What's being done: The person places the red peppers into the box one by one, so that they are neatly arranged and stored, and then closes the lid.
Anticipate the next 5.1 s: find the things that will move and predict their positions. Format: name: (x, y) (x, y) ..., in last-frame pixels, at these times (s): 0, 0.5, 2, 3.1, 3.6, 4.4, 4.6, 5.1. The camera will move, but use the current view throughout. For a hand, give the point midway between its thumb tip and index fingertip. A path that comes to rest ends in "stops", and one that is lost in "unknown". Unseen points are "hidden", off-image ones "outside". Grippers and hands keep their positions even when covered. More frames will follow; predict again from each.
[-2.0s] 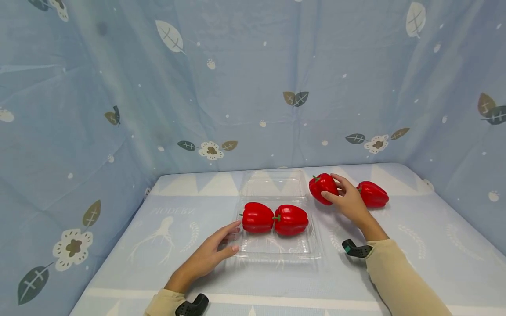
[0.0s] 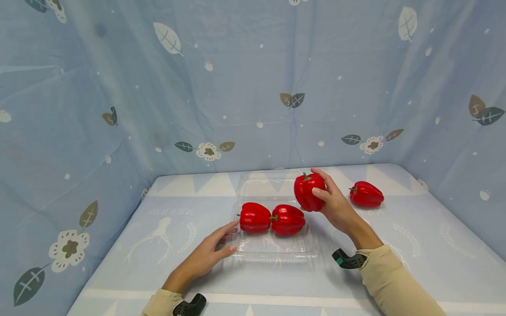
red bell pepper: (310, 192) (299, 197) (259, 236) (256, 237) stops
right hand: (309, 181) (300, 183) (250, 234) (247, 238) (250, 239) (255, 239) (260, 229) (296, 201)

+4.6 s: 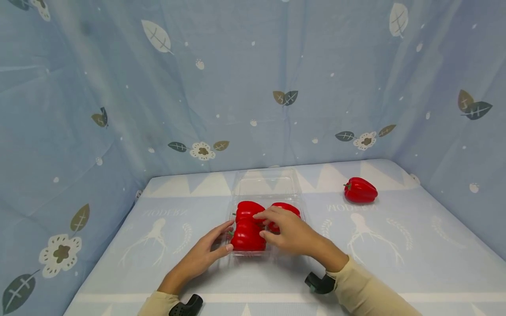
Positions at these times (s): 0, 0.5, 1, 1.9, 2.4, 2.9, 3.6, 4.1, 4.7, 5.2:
right hand: (255, 228) (290, 199) (323, 191) (361, 182) (364, 179) (362, 180) (363, 184) (365, 188) (361, 184) (354, 184)

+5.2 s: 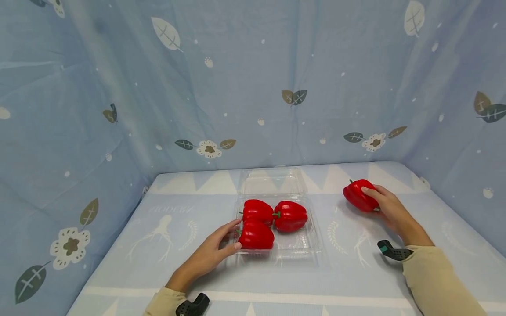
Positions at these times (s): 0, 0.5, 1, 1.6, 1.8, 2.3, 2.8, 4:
red bell pepper: (361, 196) (354, 195) (351, 196) (343, 193) (337, 193) (322, 198) (315, 201) (300, 218)
right hand: (362, 186) (354, 185) (354, 185) (343, 184) (338, 185) (325, 192) (318, 199) (300, 215)

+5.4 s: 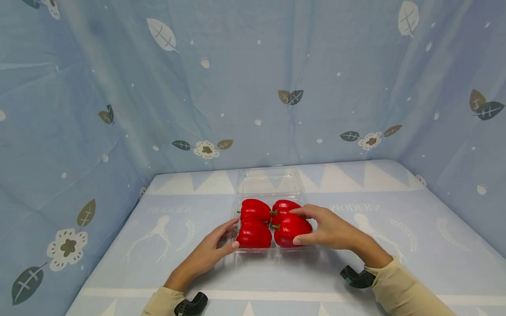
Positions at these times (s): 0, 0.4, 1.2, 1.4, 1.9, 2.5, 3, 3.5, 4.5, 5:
right hand: (288, 228) (287, 231) (286, 233) (285, 233) (285, 233) (287, 231) (285, 234) (286, 232) (300, 199) (310, 181)

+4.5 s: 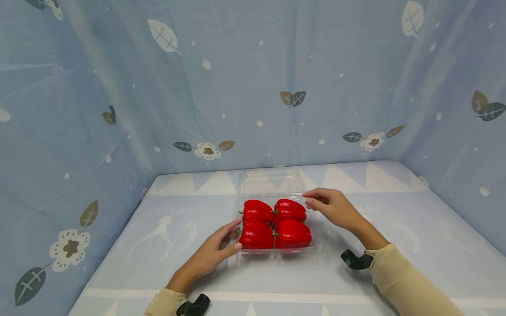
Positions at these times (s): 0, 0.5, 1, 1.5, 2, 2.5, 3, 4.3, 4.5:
clear plastic box lid: (272, 182) (272, 182) (272, 182) (272, 182) (272, 179) (273, 173) (272, 169) stops
right hand: (302, 200) (311, 182) (306, 181) (302, 181) (301, 183) (303, 176) (303, 174) (305, 170) (307, 168)

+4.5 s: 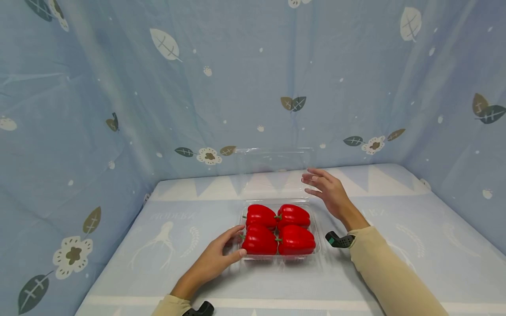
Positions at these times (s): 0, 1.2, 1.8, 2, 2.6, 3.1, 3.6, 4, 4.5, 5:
clear plastic box lid: (275, 171) (277, 193) (277, 211) (277, 217) (277, 222) stops
right hand: (309, 173) (313, 188) (311, 203) (310, 210) (309, 219) (311, 219) (319, 216) (318, 226) (318, 230) (318, 233)

